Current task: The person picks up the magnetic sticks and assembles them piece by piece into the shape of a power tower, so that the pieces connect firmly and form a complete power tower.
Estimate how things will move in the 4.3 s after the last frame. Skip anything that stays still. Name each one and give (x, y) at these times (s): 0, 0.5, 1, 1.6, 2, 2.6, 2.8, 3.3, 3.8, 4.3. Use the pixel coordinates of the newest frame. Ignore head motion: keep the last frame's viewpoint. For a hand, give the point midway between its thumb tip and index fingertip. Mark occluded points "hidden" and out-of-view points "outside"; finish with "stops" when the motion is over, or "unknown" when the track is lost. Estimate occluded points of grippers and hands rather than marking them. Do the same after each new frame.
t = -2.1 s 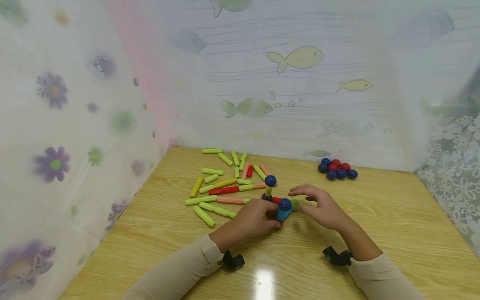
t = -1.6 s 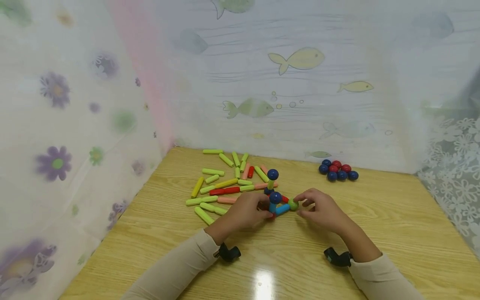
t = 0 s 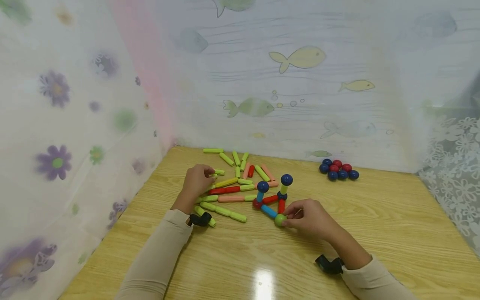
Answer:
magnetic stick-and-ball tower with triangular base: (273, 206) (273, 207) (277, 207) (281, 206) (282, 206) (283, 206) stops
dark blue magnetic ball: (263, 187) (263, 187) (268, 185) (272, 183) (272, 183) (273, 182) (273, 183) stops
short lime green magnetic stick: (214, 177) (211, 180) (236, 173) (272, 204) (280, 211) (284, 213) stops
left hand: (214, 176) (210, 180) (234, 173) (270, 203) (278, 210) (284, 215) (284, 218) stops
right hand: (281, 221) (276, 223) (277, 223) (278, 222) (279, 222) (281, 223) (281, 222) (303, 204) (329, 177) (328, 180)

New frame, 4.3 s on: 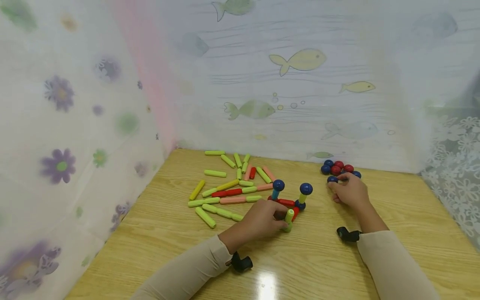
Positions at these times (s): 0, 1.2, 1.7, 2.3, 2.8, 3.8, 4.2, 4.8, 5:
dark blue magnetic ball: (278, 185) (278, 185) (277, 185) (278, 184) (285, 181) (292, 178) stops
short lime green magnetic stick: (289, 217) (289, 216) (289, 217) (288, 215) (283, 213) (278, 205) stops
dark blue magnetic ball: (332, 181) (294, 206) (294, 206) (292, 205) (287, 203) (281, 196) stops
long yellow magnetic stick: (197, 190) (197, 190) (197, 190) (197, 190) (197, 190) (197, 190) (196, 191) (210, 181) (234, 177)
left hand: (288, 222) (286, 222) (288, 221) (286, 221) (281, 218) (248, 187) (208, 179) (211, 176) (235, 176)
right hand: (329, 181) (293, 208) (307, 195) (299, 206) (303, 211) (301, 216) stops

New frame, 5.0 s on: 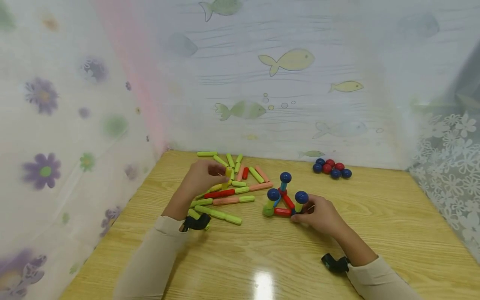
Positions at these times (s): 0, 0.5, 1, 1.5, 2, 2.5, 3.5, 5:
dark blue magnetic ball: (273, 194) (274, 194) (273, 193) (273, 192) (274, 192) (273, 192) (272, 189) (271, 183)
long yellow magnetic stick: (227, 178) (280, 207) (280, 209) (285, 206) (290, 216) (274, 231) (286, 207) (282, 202)
left hand: (227, 177) (278, 211) (280, 209) (281, 207) (280, 206) (273, 218) (278, 209) (267, 201)

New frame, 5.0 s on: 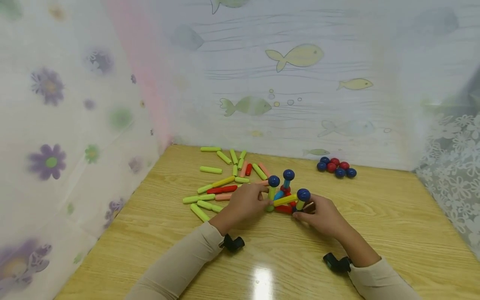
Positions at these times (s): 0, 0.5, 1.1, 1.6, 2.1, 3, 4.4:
dark blue magnetic ball: (289, 174) (292, 176) (298, 186) (299, 190) stops
short lime green magnetic stick: (272, 193) (272, 194) (271, 185) (275, 183) stops
dark blue magnetic ball: (274, 181) (274, 184) (271, 176) (275, 174) (279, 172) stops
long yellow magnetic stick: (285, 200) (284, 200) (274, 195) hidden hidden hidden hidden
long yellow magnetic stick: (223, 181) (223, 181) (223, 181) (223, 181) (223, 181) (219, 178) (224, 163)
left hand: (270, 198) (269, 198) (273, 204) (273, 196) (257, 198) (212, 182) (213, 164)
right hand: (294, 210) (291, 213) (278, 218) (295, 205) (292, 208) stops

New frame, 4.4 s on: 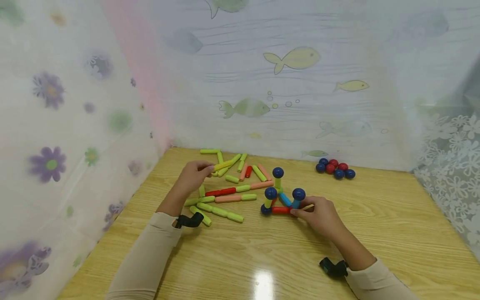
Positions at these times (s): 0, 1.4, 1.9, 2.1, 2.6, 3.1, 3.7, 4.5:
dark blue magnetic ball: (299, 194) (296, 195) (296, 194) (296, 195) (297, 197) (296, 196) (278, 198) (267, 189)
short lime green magnetic stick: (277, 182) (279, 182) (279, 182) (279, 182) (279, 181) (280, 181) (294, 190) (296, 202)
dark blue magnetic ball: (278, 172) (279, 172) (279, 172) (280, 172) (279, 171) (281, 171) (296, 180) (300, 192)
long yellow magnetic stick: (223, 165) (281, 209) (281, 207) (280, 203) (281, 200) (281, 200) (270, 195) (275, 188)
left hand: (213, 166) (274, 210) (273, 208) (270, 209) (269, 208) (268, 213) (274, 218) (267, 203)
right hand: (291, 211) (290, 213) (289, 213) (289, 213) (289, 213) (289, 213) (277, 218) (293, 210)

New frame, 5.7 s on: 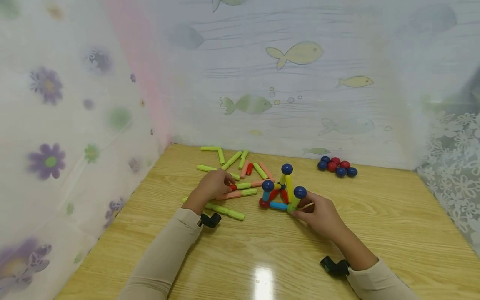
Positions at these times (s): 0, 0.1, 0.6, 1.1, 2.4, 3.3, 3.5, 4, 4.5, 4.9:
long red magnetic stick: (231, 187) (231, 188) (228, 182) hidden (216, 186) stops
long salmon pink magnetic stick: (232, 194) (232, 194) (232, 194) (237, 193) (278, 206) (279, 200) (277, 201) (278, 199) stops
left hand: (231, 186) (231, 186) (231, 184) (239, 194) (279, 209) (276, 200) (268, 196) (269, 200) (269, 199) (268, 196)

